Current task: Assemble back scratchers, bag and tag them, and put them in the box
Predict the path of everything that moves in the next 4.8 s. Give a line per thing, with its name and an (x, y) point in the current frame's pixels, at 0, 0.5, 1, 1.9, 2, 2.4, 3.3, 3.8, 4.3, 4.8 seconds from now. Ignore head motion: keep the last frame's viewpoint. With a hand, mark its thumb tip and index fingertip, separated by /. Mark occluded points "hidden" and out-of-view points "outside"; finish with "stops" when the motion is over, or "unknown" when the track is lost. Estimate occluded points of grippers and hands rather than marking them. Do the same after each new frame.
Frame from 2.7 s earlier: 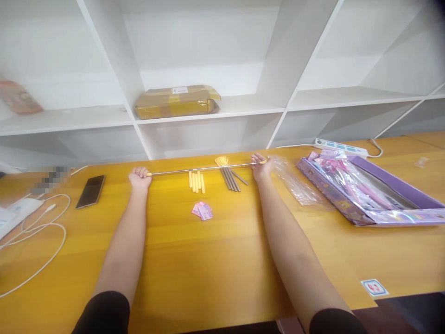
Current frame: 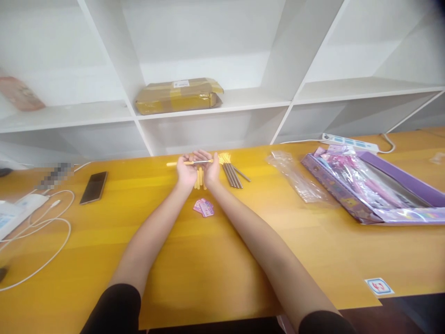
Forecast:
telescopic back scratcher with yellow handle: (191, 162) (191, 164) (191, 153) (203, 164) (205, 164) (205, 164) (204, 165) (204, 164) (197, 165) (194, 162)
right hand: (215, 151)/(200, 150) (212, 155)/(201, 153) (247, 147)/(239, 140) (274, 154)/(265, 149) (276, 154)/(266, 149) (278, 155)/(267, 149) (273, 154)/(266, 149) (275, 154)/(266, 149) (215, 147)/(203, 146) (216, 151)/(206, 159)

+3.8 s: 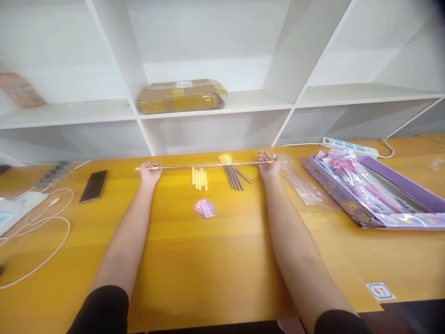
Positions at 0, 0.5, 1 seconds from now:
telescopic back scratcher with yellow handle: (205, 165) (198, 166) (196, 163)
right hand: (276, 157)/(267, 151) (217, 148)/(205, 147) (218, 152)/(208, 161)

